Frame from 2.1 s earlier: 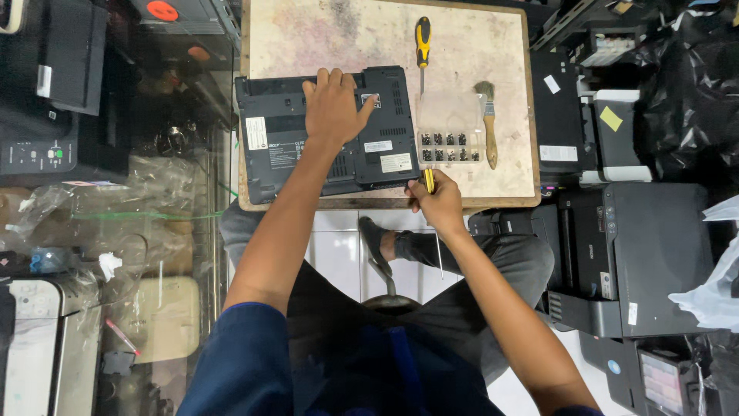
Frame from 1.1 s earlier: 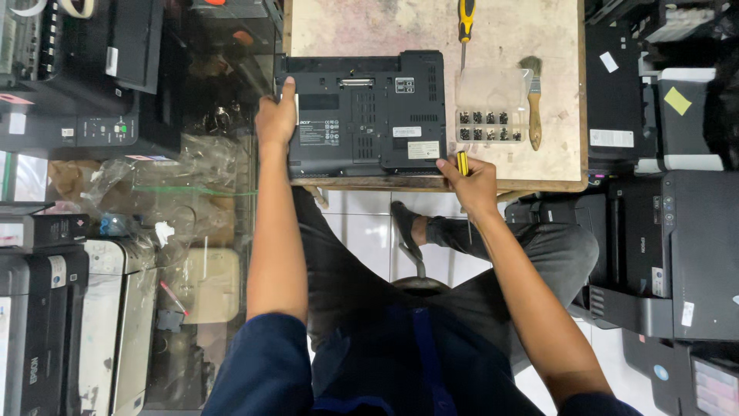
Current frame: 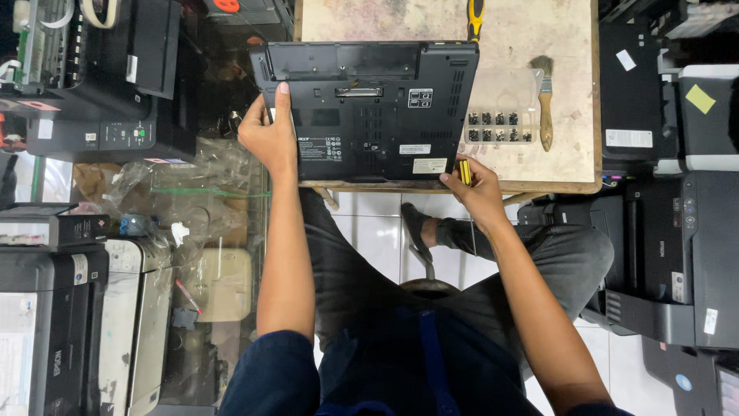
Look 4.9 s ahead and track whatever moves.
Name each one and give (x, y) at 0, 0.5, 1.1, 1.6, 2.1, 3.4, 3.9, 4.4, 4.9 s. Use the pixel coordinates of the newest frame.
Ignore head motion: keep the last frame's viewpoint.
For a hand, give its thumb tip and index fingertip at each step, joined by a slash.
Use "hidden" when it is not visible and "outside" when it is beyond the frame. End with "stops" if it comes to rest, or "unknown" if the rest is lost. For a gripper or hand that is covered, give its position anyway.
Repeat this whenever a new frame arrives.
black Acer laptop: (365, 112) (367, 111) (367, 107) (367, 109) (364, 108) (348, 113) stops
thin yellow-handled screwdriver: (466, 177) (467, 176) (467, 178) (549, 169) (575, 177) (609, 162) (589, 145) (565, 147) (567, 148)
left hand: (287, 87)/(276, 90) (288, 85)/(278, 90) (284, 79)/(289, 107) (285, 79)/(290, 96) (280, 82)/(281, 118) (270, 92)/(267, 128) (272, 90)/(268, 128) stops
right hand: (440, 177)/(449, 157) (450, 168)/(451, 157) (452, 171)/(453, 160) (540, 164)/(535, 167) (583, 173)/(578, 174) (618, 155)/(615, 163) (591, 136)/(590, 144) (564, 138)/(568, 149) (568, 136)/(570, 149)

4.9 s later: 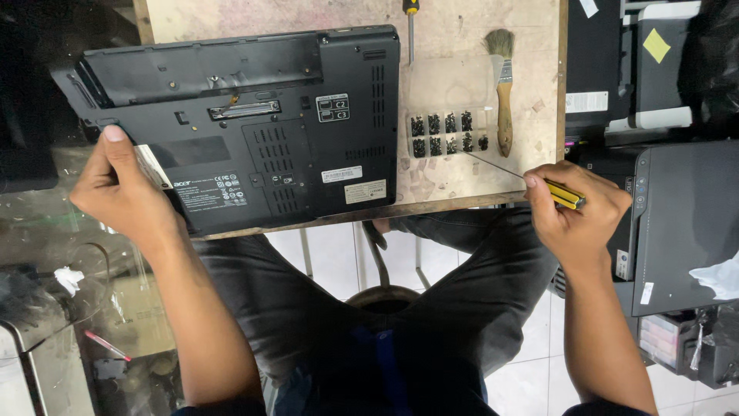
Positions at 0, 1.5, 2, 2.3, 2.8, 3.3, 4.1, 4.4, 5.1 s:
black Acer laptop: (251, 129) (254, 127) (255, 126) (261, 127) (274, 129) (280, 139) stops
thin yellow-handled screwdriver: (531, 181) (529, 184) (527, 183) (542, 183) (557, 175) (580, 182) (575, 176) (565, 177) (581, 177)
left hand: (108, 130)/(126, 181) (120, 124)/(136, 172) (122, 124)/(133, 173) (151, 116)/(157, 146) (194, 113)/(134, 103) (406, 150)/(412, 123) (453, 138)/(455, 138) (442, 132)/(439, 150) (461, 125)/(461, 121)
right hand: (533, 168)/(534, 181) (531, 178)/(531, 185) (525, 177)/(526, 185) (550, 175)/(547, 184) (575, 167)/(571, 174) (598, 171)/(585, 179) (595, 165)/(582, 177) (585, 166)/(570, 177) (611, 171)/(596, 177)

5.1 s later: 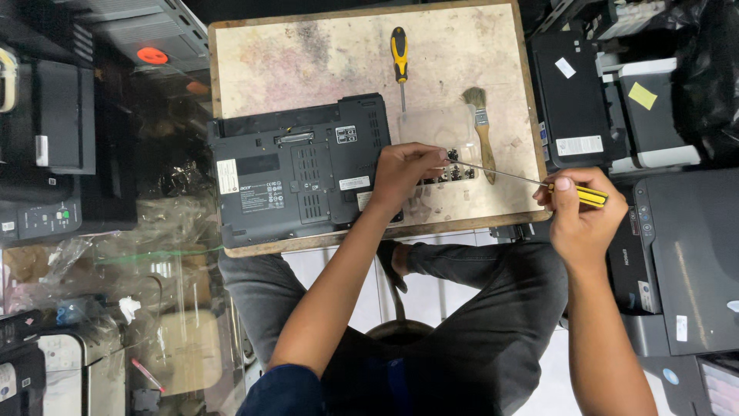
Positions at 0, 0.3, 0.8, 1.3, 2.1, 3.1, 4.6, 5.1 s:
thin yellow-handled screwdriver: (543, 184) (542, 184) (544, 183) (550, 179) (548, 181) (551, 181) (511, 280) (487, 256)
left hand: (444, 154)/(446, 153) (446, 155)/(446, 154) (451, 158)/(446, 153) (448, 148)/(446, 146) (448, 157)/(451, 155) (456, 164)/(452, 157) (375, 251)/(376, 244) (362, 265)/(362, 266)
right hand: (563, 175)/(557, 184) (563, 175)/(556, 184) (567, 175)/(560, 184) (577, 170)/(568, 180) (570, 172)/(562, 183) (575, 170)/(564, 181) (518, 287)/(518, 279) (486, 237)/(506, 257)

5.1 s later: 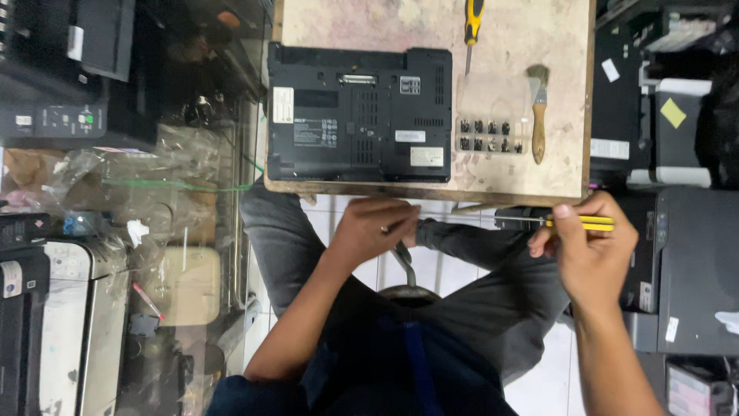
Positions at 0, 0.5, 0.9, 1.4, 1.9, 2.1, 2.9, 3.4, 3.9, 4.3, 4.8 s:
black Acer laptop: (359, 114) (359, 114) (359, 114) (357, 114) (348, 129) stops
thin yellow-handled screwdriver: (554, 221) (569, 173) (562, 119) (567, 93) (550, 118) (550, 129) (529, 127) (500, 107) (473, 76) (470, 96) (466, 94)
left hand: (416, 215)/(415, 216) (426, 150)/(426, 151) (456, 121)/(456, 119) (446, 126)/(445, 94) (429, 162)/(435, 126) (428, 164)/(432, 130) (429, 167)/(431, 132) (431, 163)/(430, 131) (461, 106)/(453, 115) (474, 109)/(459, 116) (456, 101)/(446, 115)
right hand: (559, 202)/(574, 225) (557, 175)/(567, 173) (579, 107)/(590, 120) (584, 80)/(593, 92) (562, 112)/(572, 117) (561, 126)/(573, 127) (538, 128)/(547, 125) (497, 114)/(509, 111) (456, 73)/(483, 80) (471, 62)/(486, 65) (466, 71)/(494, 72)

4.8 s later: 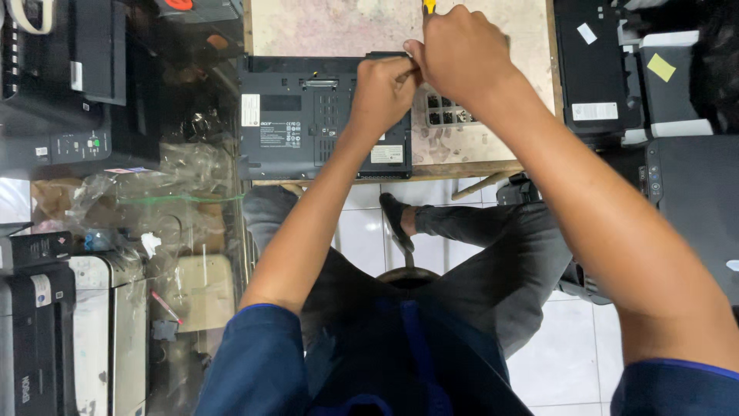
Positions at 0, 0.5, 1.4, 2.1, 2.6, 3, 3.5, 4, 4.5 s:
thin yellow-handled screwdriver: (418, 66) (418, 60) (422, 51) (421, 54) (431, 59) (426, 56) (425, 57) (442, 62) (433, 59)
left hand: (409, 74)/(400, 87) (406, 76)/(399, 88) (417, 79)/(409, 94) (420, 77)/(421, 94) (433, 79)/(424, 96) (415, 76)/(421, 93) (415, 78)/(426, 84) (432, 78)/(430, 76) (422, 78)/(429, 91)
right hand: (412, 44)/(440, 42) (431, 72)/(417, 52) (414, 55)/(439, 54) (436, 52)/(416, 46) (440, 56)/(421, 48) (430, 73)/(416, 45) (440, 68)/(410, 33) (429, 66)/(470, 63) (433, 77)/(427, 55)

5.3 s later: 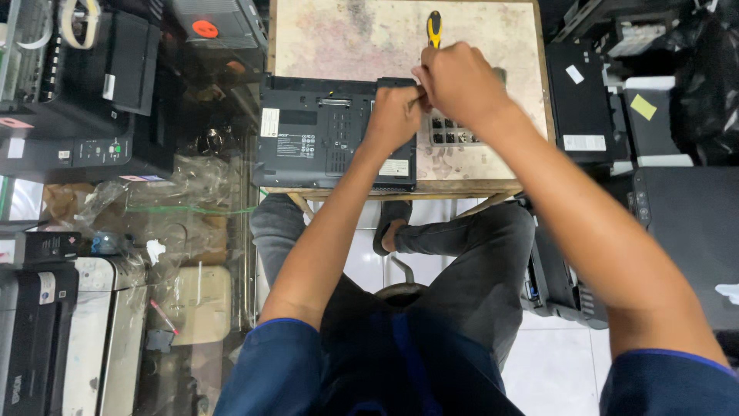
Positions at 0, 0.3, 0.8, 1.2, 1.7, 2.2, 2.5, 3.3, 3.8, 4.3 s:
thin yellow-handled screwdriver: (421, 90) (427, 83) (426, 84) (429, 84) (432, 84) (426, 78) (431, 70) (434, 82) (519, 82) (430, 177)
left hand: (413, 103)/(426, 110) (427, 97)/(428, 107) (432, 100)/(427, 114) (422, 102)/(409, 115) (429, 110)/(440, 114) (420, 104)/(419, 116) (425, 100)/(431, 107) (420, 106)/(416, 119) (381, 112)/(361, 96) (359, 97)/(340, 97)
right hand: (420, 71)/(436, 72) (424, 71)/(429, 71) (437, 103)/(422, 84) (421, 71)/(435, 71) (429, 93)/(445, 83) (414, 84)/(409, 62) (422, 73)/(416, 67) (429, 87)/(417, 84) (513, 73)/(505, 94) (396, 178)/(414, 184)

